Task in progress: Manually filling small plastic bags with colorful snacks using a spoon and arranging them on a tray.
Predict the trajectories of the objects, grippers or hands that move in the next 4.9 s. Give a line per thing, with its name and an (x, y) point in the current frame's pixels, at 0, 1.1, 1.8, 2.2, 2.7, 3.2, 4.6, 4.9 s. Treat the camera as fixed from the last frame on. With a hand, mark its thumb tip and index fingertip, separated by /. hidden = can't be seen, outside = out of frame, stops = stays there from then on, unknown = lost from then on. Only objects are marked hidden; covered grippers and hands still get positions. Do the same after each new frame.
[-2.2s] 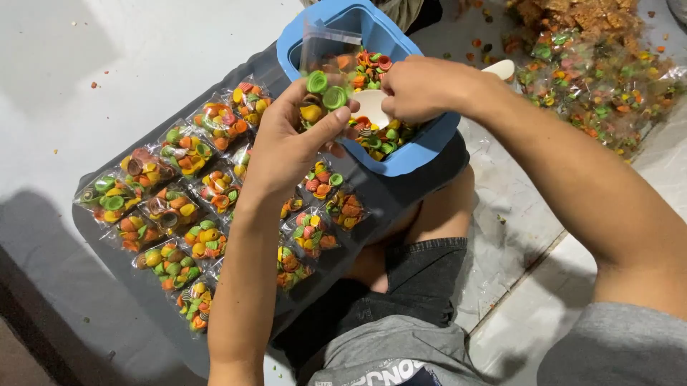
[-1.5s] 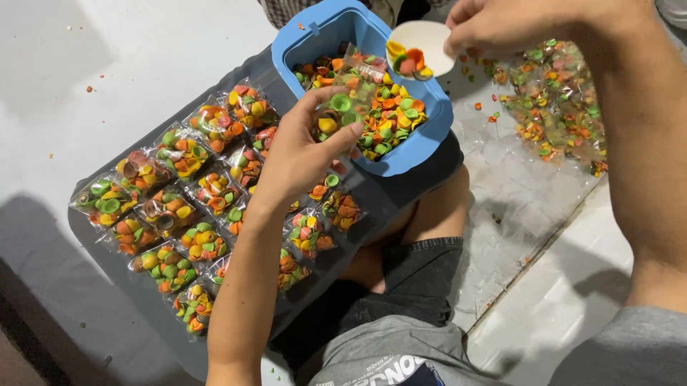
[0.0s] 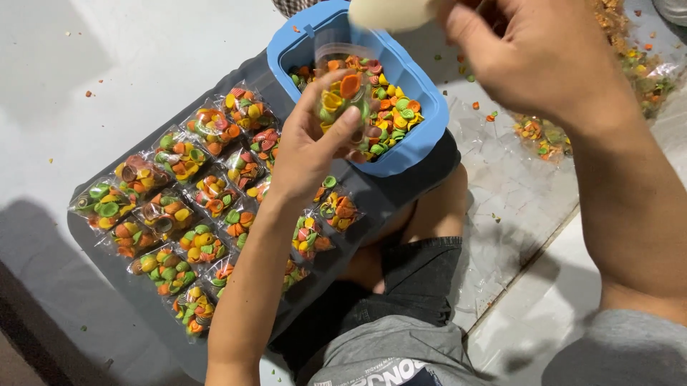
white plastic spoon: (424, 11) (393, 81) stops
small clear snack bag: (343, 94) (365, 115) (367, 123) (393, 141) (405, 145) (398, 160) (201, 175) (199, 172)
left hand: (356, 113)/(349, 67) (348, 96)/(372, 87) (335, 97)/(359, 89) (386, 136)/(387, 109) (356, 132)/(394, 128) (376, 159)/(377, 144) (314, 331)/(307, 317) (315, 320)/(301, 292)
right hand: (453, 19)/(439, 20) (373, 95)/(368, 84) (387, 107)/(388, 96) (417, 112)/(417, 124) (438, 130)/(447, 140) (403, 176)/(466, 76) (192, 162)/(201, 157) (194, 161)/(198, 148)

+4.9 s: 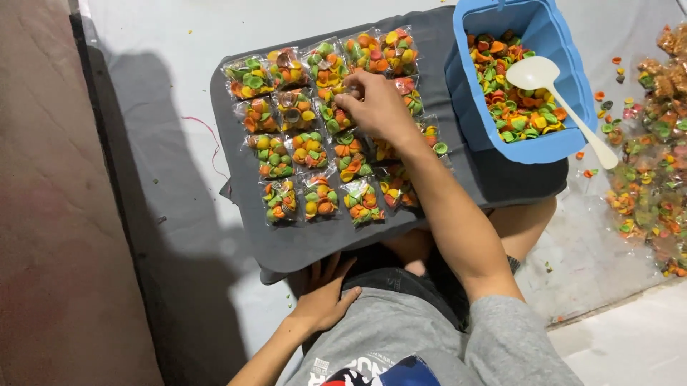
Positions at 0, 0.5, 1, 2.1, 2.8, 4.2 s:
small clear snack bag: hidden hidden hidden (612, 285) (586, 242) (574, 229)
right hand: (340, 100)/(346, 90) (356, 115)/(369, 84) (615, 252)/(602, 244) (659, 287)/(624, 286) (648, 259)/(578, 232) (583, 232)/(594, 234)

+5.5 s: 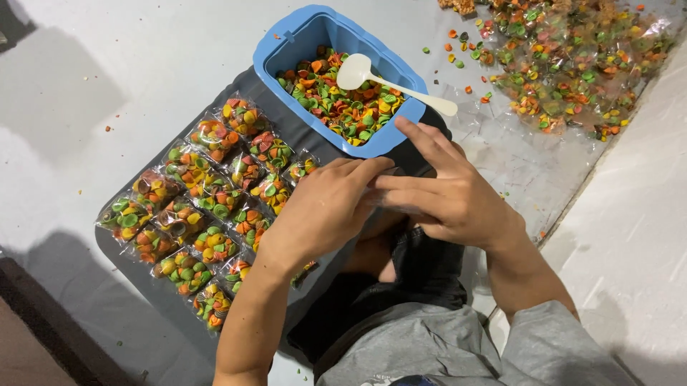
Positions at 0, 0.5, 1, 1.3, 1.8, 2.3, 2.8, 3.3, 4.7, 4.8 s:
white plastic spoon: (392, 85) (392, 85) (392, 85) (392, 85) (363, 57) (352, 62) (388, 76) (406, 57) (386, 89) (391, 85)
small clear snack bag: (380, 188) (393, 201) (390, 189) (351, 148) (327, 123) (326, 114) (325, 115) (323, 114) (317, 110) (318, 109)
left hand: (373, 201)/(385, 162) (399, 205)/(407, 163) (385, 175)/(389, 150) (349, 146)/(335, 115) (321, 141)/(300, 101) (325, 141)/(292, 97) (324, 136)/(292, 94) (320, 140)/(295, 96) (331, 147)/(293, 95) (331, 146)/(291, 94)
right hand: (410, 207)/(382, 194) (408, 210)/(407, 205) (410, 204)/(407, 197) (409, 115)/(393, 97) (370, 60)/(370, 55) (340, 67)/(358, 71) (382, 82)/(384, 84) (397, 66)/(405, 64) (376, 100)/(380, 103) (379, 96)/(385, 99)

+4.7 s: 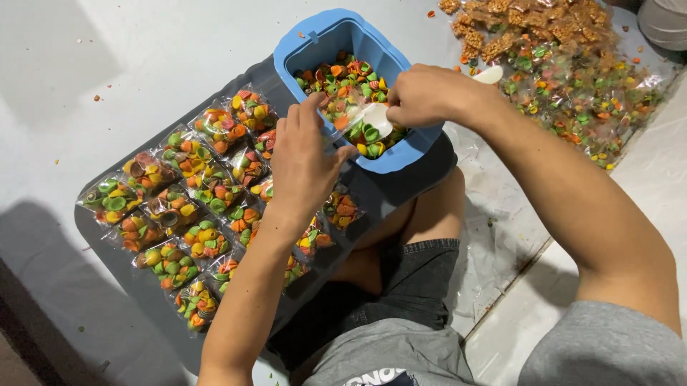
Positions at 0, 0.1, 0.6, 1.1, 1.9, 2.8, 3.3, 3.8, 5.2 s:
white plastic spoon: (413, 103) (419, 100) (455, 72) (429, 86) (435, 86) (376, 80) (409, 76) (406, 110) (458, 41)
small clear snack bag: (346, 114) (347, 113) (355, 118) (347, 121) (344, 117) (364, 147) (324, 111) (329, 116) (333, 103)
left hand: (353, 153)/(325, 95) (352, 152)/(324, 94) (351, 149)/(329, 96) (348, 149)/(328, 95) (356, 142)/(325, 89) (379, 178)/(380, 139) (344, 138)/(348, 109) (350, 142)/(346, 112) (359, 130)/(354, 105)
right hand: (402, 112)/(403, 114) (406, 109)/(409, 112) (444, 78)/(451, 80) (420, 90)/(435, 91) (415, 87)/(436, 81) (370, 108)/(368, 116) (407, 69)/(420, 69) (388, 122)/(408, 124) (431, 16)/(441, 23)

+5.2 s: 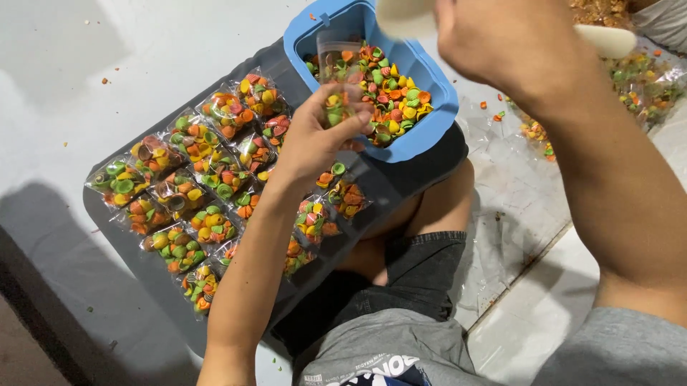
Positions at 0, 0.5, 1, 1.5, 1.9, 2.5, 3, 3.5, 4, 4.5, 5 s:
white plastic spoon: (472, 24) (428, 99) (456, 70) (466, 33) (450, 60) (433, 90) (481, 47) (448, 60) (450, 65) (450, 68) (450, 56)
small clear snack bag: (340, 88) (337, 91) (345, 98) (364, 109) (343, 88) (335, 85) (358, 104) (372, 102) (371, 116) (373, 123) (371, 110)
left hand: (366, 116)/(362, 91) (360, 115)/(354, 91) (372, 124)/(360, 96) (385, 137)/(376, 98) (369, 114)/(363, 96) (360, 108)/(354, 84) (379, 124)/(371, 97) (389, 129)/(386, 95) (372, 104)/(384, 102) (373, 104)/(385, 116) (376, 112)/(380, 90)
right hand: outside/(455, 5) (417, 113)/(431, 114) (440, 83)/(454, 90) (437, 42)/(455, 48) unknown

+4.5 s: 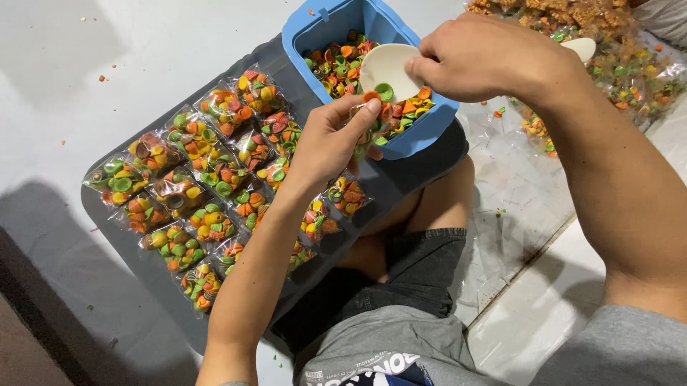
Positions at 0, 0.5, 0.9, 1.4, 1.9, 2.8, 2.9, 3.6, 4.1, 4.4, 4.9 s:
white plastic spoon: (451, 64) (451, 53) (438, 30) (378, 87) (378, 83) (378, 83) (378, 83) (378, 83) (378, 83) hidden hidden
small clear snack bag: (372, 120) (371, 106) (363, 98) (338, 85) (386, 117) (382, 141) (384, 141) (345, 126) (353, 84) (331, 70) (280, 97)
left hand: (373, 101)/(385, 113) (376, 109)/(380, 86) (365, 99)/(378, 77) (356, 97)/(365, 82) (384, 111)/(392, 99) (363, 115)/(370, 102) (358, 119)/(370, 114) (338, 130)/(335, 98) (370, 139)/(348, 98) (348, 134)/(300, 69) (244, 113)/(230, 79)
right hand: (419, 62)/(446, 77) (427, 56)/(437, 82) (435, 33)/(433, 49) (395, 71)/(386, 55) (402, 92)/(380, 86) (420, 125)/(419, 129) (428, 122)/(427, 138) (398, 139)/(373, 91) (372, 124)/(384, 110) (351, 133)/(348, 120) (309, 115)/(324, 93)

